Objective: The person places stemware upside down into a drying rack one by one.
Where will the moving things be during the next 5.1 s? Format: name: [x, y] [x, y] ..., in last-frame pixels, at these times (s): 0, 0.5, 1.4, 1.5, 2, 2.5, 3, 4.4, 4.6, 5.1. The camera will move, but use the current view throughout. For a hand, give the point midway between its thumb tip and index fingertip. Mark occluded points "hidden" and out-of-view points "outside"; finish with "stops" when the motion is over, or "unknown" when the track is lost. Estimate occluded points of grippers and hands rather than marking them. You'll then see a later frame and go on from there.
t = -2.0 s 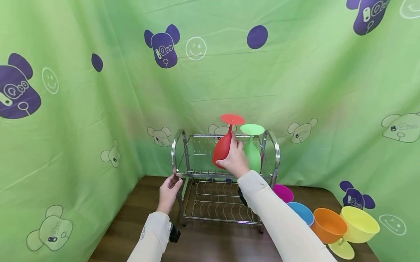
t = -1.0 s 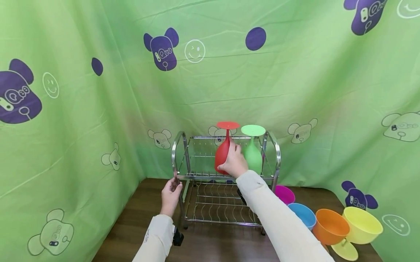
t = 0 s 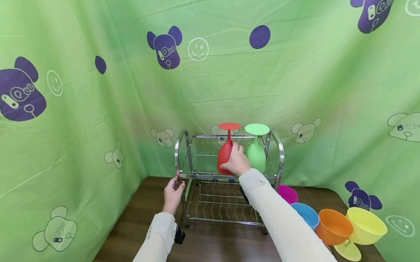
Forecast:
blue plastic wine glass: [306, 215] [306, 215] [306, 215] [306, 215] [306, 215] [306, 215] [306, 215] [306, 215] [304, 225] [305, 223]
left hand: [194, 182] [194, 182] [190, 188] [191, 189] [202, 200] [215, 218] [228, 224] [252, 229] [253, 234] [248, 238]
right hand: [237, 153] [239, 153] [239, 161] [239, 164] [248, 192] [263, 217] [295, 228] [324, 232] [318, 227] [314, 224]

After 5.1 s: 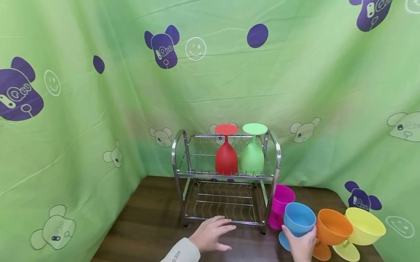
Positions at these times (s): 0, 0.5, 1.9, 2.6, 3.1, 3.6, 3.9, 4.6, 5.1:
blue plastic wine glass: [298, 224] [294, 222] [277, 225] [261, 232] [251, 237] [252, 242] [254, 244] [251, 245] [255, 240]
left hand: [244, 238] [240, 236] [249, 231] [252, 226] [258, 227] [259, 231] stops
right hand: [312, 224] [309, 223] [292, 227] [274, 232] [264, 234] [261, 237] [261, 237] [259, 238] [262, 236]

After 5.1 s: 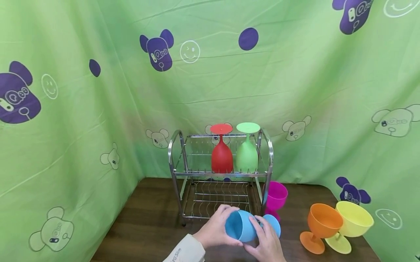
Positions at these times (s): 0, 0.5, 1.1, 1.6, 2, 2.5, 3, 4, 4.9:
blue plastic wine glass: [247, 226] [248, 221] [249, 221] [250, 220] [250, 220] [250, 220] [250, 217] [240, 201] [228, 168]
left hand: [252, 226] [251, 224] [251, 228] [250, 231] [250, 232] [247, 231] [245, 228] [211, 201] [185, 184]
right hand: [257, 230] [261, 225] [271, 217] [267, 216] [267, 215] [265, 216] [262, 215] [250, 204] [239, 171]

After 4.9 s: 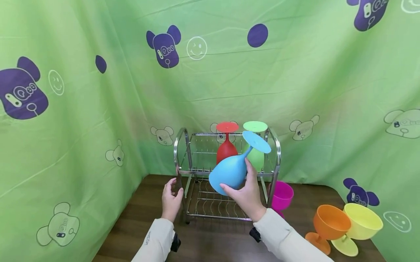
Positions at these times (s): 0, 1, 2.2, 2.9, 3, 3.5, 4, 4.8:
blue plastic wine glass: [234, 168] [211, 147] [201, 144] [201, 146] [201, 147] [200, 150] stops
left hand: [191, 182] [194, 179] [193, 179] [194, 182] [194, 182] [195, 183] [195, 183] [194, 194]
right hand: [245, 171] [222, 149] [210, 144] [211, 145] [211, 146] [211, 151] [211, 150] [220, 166]

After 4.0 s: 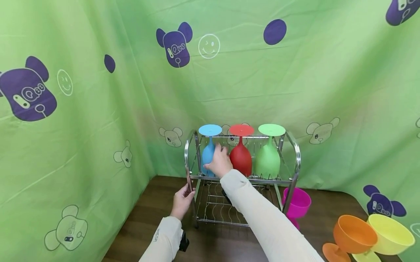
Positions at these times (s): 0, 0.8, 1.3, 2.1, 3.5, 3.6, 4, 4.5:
orange plastic wine glass: [350, 239] [350, 239] [350, 239] [350, 239] [351, 240] [350, 239] [348, 237] [336, 237]
left hand: [205, 187] [204, 200] [228, 221] [250, 238] [263, 247] [262, 246] [257, 243] [254, 237]
right hand: [222, 153] [233, 171] [256, 207] [327, 238] [366, 238] [366, 237] [357, 234] [350, 233]

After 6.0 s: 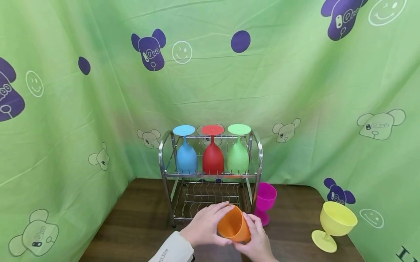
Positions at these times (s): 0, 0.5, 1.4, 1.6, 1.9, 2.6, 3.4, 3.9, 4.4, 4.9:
orange plastic wine glass: [236, 225] [233, 227] [231, 225] [230, 221] [228, 214] [230, 212] [233, 213] [236, 213] stops
left hand: [243, 223] [241, 224] [232, 224] [230, 223] [226, 223] [226, 227] [226, 226] [198, 200] [173, 186] [173, 183]
right hand: [249, 227] [243, 228] [243, 226] [247, 219] [256, 213] [249, 212] stops

